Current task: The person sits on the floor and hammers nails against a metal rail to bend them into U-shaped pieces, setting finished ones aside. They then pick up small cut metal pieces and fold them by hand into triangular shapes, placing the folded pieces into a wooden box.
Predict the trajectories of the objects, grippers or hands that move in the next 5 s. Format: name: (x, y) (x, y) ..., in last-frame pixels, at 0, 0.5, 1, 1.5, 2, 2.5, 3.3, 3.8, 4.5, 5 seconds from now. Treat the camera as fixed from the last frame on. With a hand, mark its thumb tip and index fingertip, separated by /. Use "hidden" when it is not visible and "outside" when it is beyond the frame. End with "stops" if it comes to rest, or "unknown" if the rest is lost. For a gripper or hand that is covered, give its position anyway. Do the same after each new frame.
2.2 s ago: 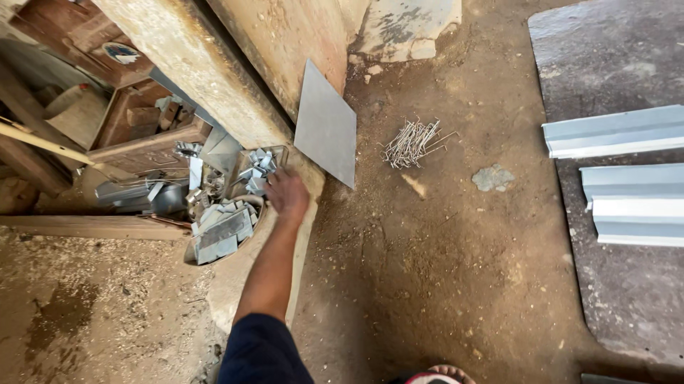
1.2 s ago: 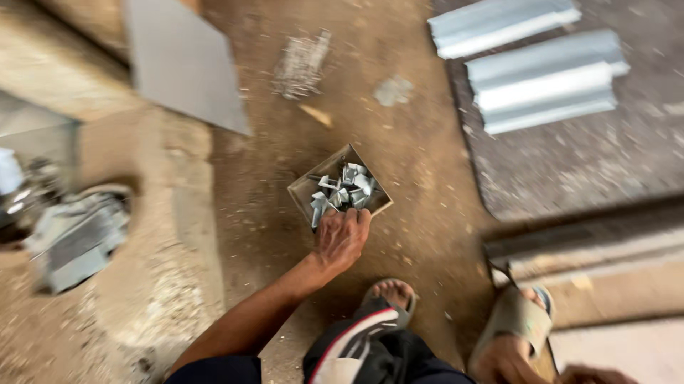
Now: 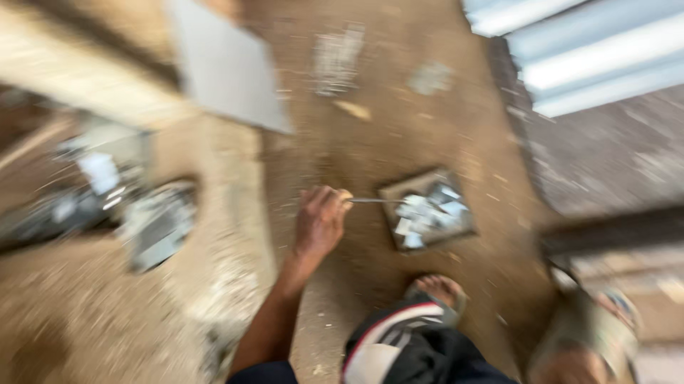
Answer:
shallow square wooden box: (427, 209) (427, 209) (427, 209) (436, 214) (417, 219) (381, 217) stops
thin metal rod tool: (372, 201) (117, 238) hidden hidden hidden (171, 222) stops
folded triangular metal piece: hidden hidden hidden hidden hidden hidden (497, 243) (479, 254) (487, 263) (473, 253)
left hand: (345, 204)/(344, 200) (109, 252)/(103, 248) (131, 221)/(104, 223) (429, 191)/(428, 168) (402, 190)/(412, 177) (398, 224)/(400, 212) (462, 231)/(467, 220) (476, 242)/(483, 236) (487, 278)/(494, 245) (475, 266)/(476, 238)

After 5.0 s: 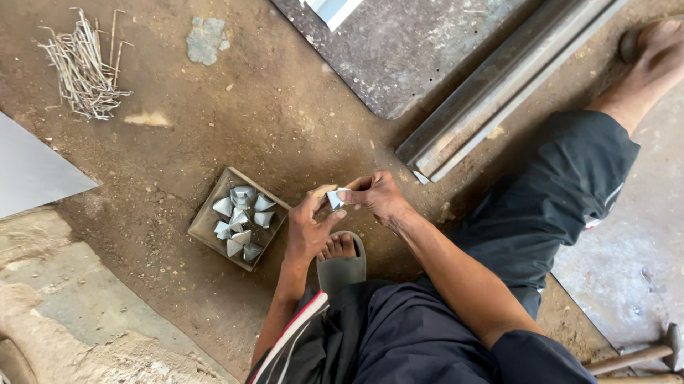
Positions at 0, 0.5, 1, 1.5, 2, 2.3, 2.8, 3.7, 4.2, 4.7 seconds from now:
folded triangular metal piece: (336, 198) (307, 184) (315, 182) (310, 181) (316, 176) (312, 175) stops
folded triangular metal piece: hidden hidden hidden hidden (284, 183) (295, 182) (303, 184) (276, 150) stops
folded triangular metal piece: hidden hidden hidden hidden hidden hidden hidden (304, 196) (318, 199) (322, 193)
left hand: (343, 210)/(330, 184) (318, 194)/(301, 169) (321, 193)/(307, 169) (319, 192)/(304, 167) (281, 192)/(284, 165) (307, 195)/(293, 169) (315, 193)/(295, 171) (303, 209)/(288, 197) (328, 210)/(320, 180) (334, 210)/(321, 181)
right hand: (332, 190)/(336, 188) (301, 170)/(302, 168) (314, 166)/(319, 166) (302, 171)/(302, 172) (321, 170)/(325, 170) (309, 171)/(308, 170) (316, 188)/(326, 178) (302, 183)/(299, 194) (323, 176)/(314, 188) (330, 196)/(331, 193)

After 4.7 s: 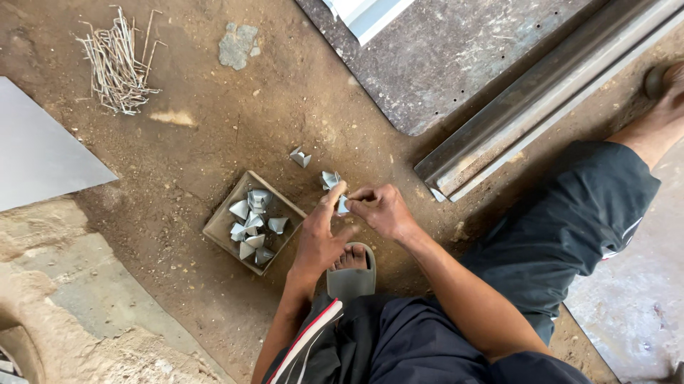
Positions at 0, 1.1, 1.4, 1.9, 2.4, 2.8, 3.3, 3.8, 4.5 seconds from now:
folded triangular metal piece: hidden (342, 208) (338, 209) (340, 211) (340, 213) (343, 225) (342, 217) (343, 216) (350, 216)
left hand: (352, 222)/(342, 191) (353, 220)/(338, 194) (347, 218)/(332, 194) (349, 223)/(336, 196) (349, 224)/(335, 198) (350, 239)/(341, 208) (352, 230)/(337, 203) (354, 230)/(338, 203) (349, 233)/(338, 206)
right hand: (348, 206)/(348, 203) (349, 207)/(347, 203) (342, 208)/(340, 206) (347, 208)/(345, 205) (346, 211)/(344, 207) (355, 221)/(349, 217) (354, 211)/(351, 211) (354, 211)/(352, 211) (368, 205)/(368, 210)

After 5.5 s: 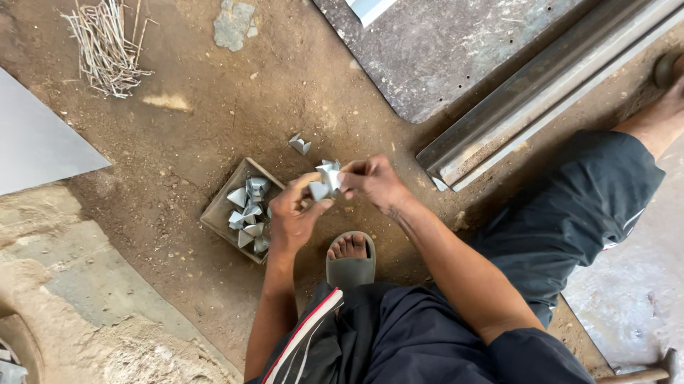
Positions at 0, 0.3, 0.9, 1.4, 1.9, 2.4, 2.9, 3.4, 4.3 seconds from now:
folded triangular metal piece: (330, 179) (322, 183) (311, 176) stops
folded triangular metal piece: (318, 191) (307, 188) (346, 213) (374, 191) (330, 170) hidden hidden hidden hidden
folded triangular metal piece: hidden hidden hidden (331, 206) (286, 159) stops
folded triangular metal piece: hidden hidden hidden hidden hidden hidden hidden (286, 190) (346, 214)
left hand: (327, 202)/(313, 176) (321, 200)/(303, 175) (351, 232)/(343, 196) (339, 219)/(324, 184) (324, 222)/(310, 197) (316, 182)/(301, 169) (268, 187)/(258, 175) (280, 194)/(278, 178) (354, 231)/(347, 196)
right hand: (339, 175)/(337, 178) (330, 175)/(328, 173) (357, 209)/(350, 206) (377, 189)/(376, 192) (331, 167)/(334, 165) (358, 191)/(361, 190) (352, 206)/(354, 203) (324, 202)/(320, 201) (359, 210)/(355, 205)

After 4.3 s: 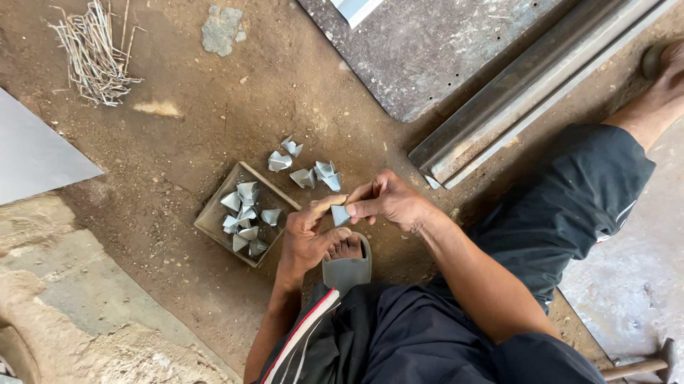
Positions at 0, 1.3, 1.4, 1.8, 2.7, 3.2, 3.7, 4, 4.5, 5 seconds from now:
folded triangular metal piece: (340, 214) (343, 205) (347, 212) (352, 224) (368, 180) (328, 173) hidden hidden hidden hidden
folded triangular metal piece: hidden (322, 219) (323, 223) (323, 231) (281, 220) (258, 191) (292, 202) (328, 205) (345, 211) (349, 206)
left hand: (348, 231)/(340, 196) (349, 220)/(338, 192) (350, 226)/(342, 195) (351, 245)/(351, 207) (314, 209)/(298, 186) (275, 177)/(268, 172) (317, 203)/(302, 188) (352, 215)/(335, 173) (352, 230)/(341, 193) (354, 228)/(342, 195)
right hand: (352, 210)/(349, 205) (355, 202)/(349, 200) (359, 206)/(352, 204) (364, 218)/(357, 215) (370, 178)/(370, 184) (331, 163)/(330, 162) (325, 169)/(326, 161) (334, 200)/(331, 197) (355, 205)/(350, 202) (356, 205)/(355, 205)

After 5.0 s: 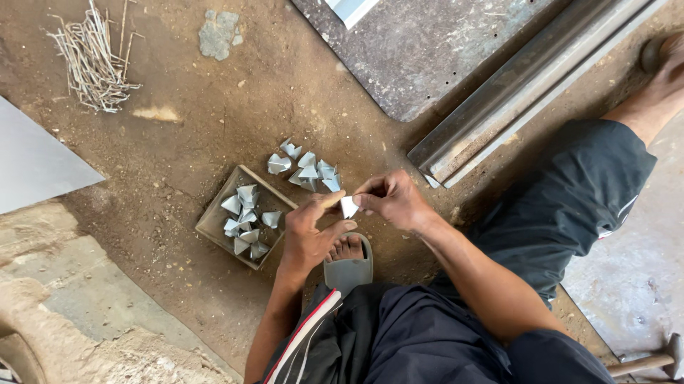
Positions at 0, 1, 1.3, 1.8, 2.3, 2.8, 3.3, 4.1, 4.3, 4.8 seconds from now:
folded triangular metal piece: (348, 207) (327, 178) (330, 180) hidden hidden hidden hidden hidden hidden hidden
folded triangular metal piece: hidden hidden hidden (350, 202) (348, 206) (357, 224) (371, 223) (359, 211) (356, 213) (363, 227)
left hand: (353, 229)/(341, 196) (277, 224)/(271, 214) (269, 218)/(266, 213) (346, 220)/(332, 182) (357, 223)/(343, 190) (361, 245)/(355, 207) (333, 249)/(339, 214) (362, 225)/(350, 196) (368, 231)/(356, 195) (368, 248)/(361, 208)
right hand: (356, 206)/(354, 206) (323, 178)/(324, 173) (332, 205)/(332, 198) (357, 205)/(348, 203) (363, 204)/(356, 198) (368, 220)/(360, 215) (380, 212)/(379, 212) (368, 210)/(364, 210) (368, 213)/(364, 212) (373, 228)/(367, 220)

